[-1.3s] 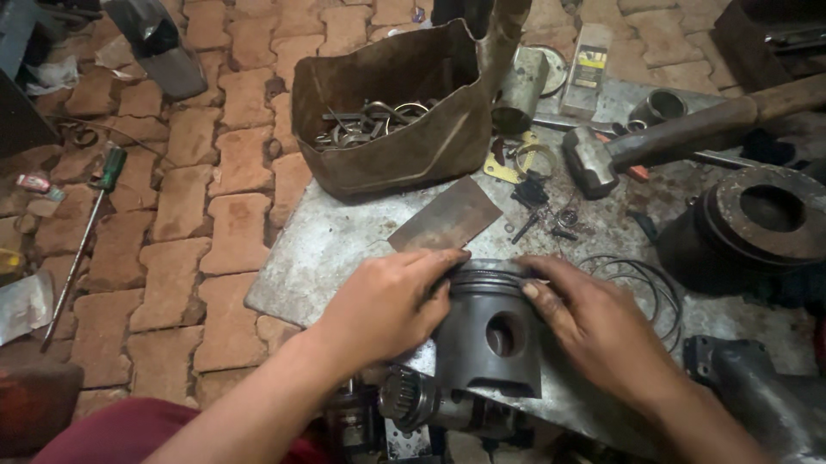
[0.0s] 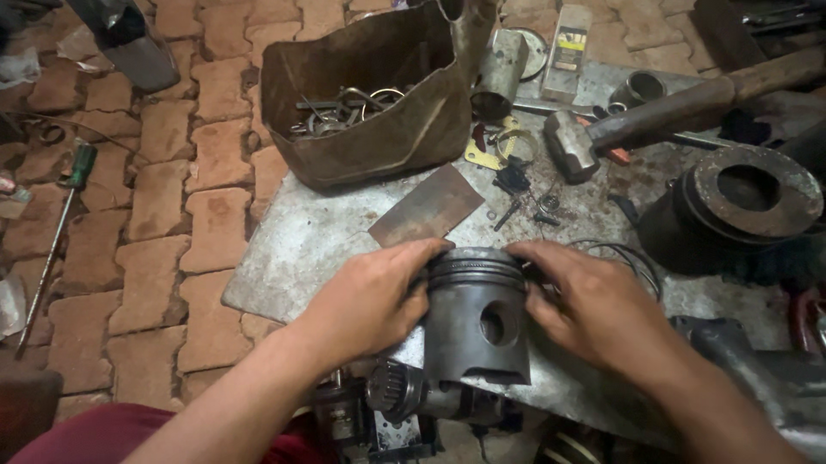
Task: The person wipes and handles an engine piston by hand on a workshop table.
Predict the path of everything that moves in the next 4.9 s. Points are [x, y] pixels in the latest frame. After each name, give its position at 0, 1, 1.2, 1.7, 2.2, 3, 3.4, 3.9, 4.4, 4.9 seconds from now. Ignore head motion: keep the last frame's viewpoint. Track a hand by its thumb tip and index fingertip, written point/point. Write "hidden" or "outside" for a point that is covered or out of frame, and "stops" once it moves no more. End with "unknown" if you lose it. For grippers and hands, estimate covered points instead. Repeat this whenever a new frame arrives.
grey engine piston with ring grooves: [476, 317] [483, 314] [485, 315] [498, 321] [505, 329] [504, 327] [504, 327] [498, 336] stops
left hand: [419, 291]/[440, 246] [425, 296]/[440, 250] [427, 297]/[439, 251] [440, 306]/[450, 263] [451, 323]/[444, 286] [452, 327]/[451, 280] [447, 327]/[449, 277] [436, 333]/[444, 275] [424, 326]/[436, 270] [419, 322]/[430, 271]
right hand: [523, 298]/[508, 245] [532, 296]/[513, 251] [533, 297]/[513, 253] [544, 290]/[539, 246] [490, 384]/[533, 271] [488, 374]/[529, 269] [489, 374]/[529, 270] [496, 370]/[524, 286] [513, 352]/[524, 296] [525, 336]/[531, 302]

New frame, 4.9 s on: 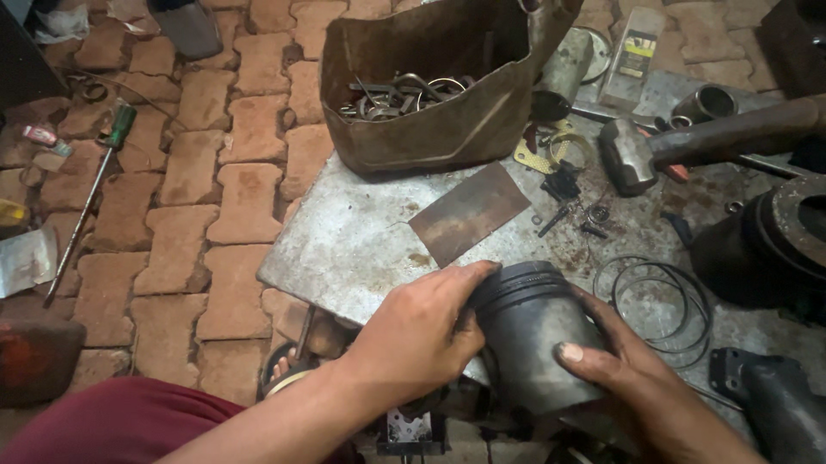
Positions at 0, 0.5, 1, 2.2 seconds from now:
small dark wiping scrap: hidden [448, 289] [446, 288] [403, 230]
left hand: [472, 320]/[489, 268] [460, 298]/[472, 267] [455, 297]/[465, 271] [410, 238]/[415, 229]
right hand: [573, 345]/[572, 309] [597, 333]/[567, 312] [586, 362]/[572, 300] [543, 393]/[568, 273]

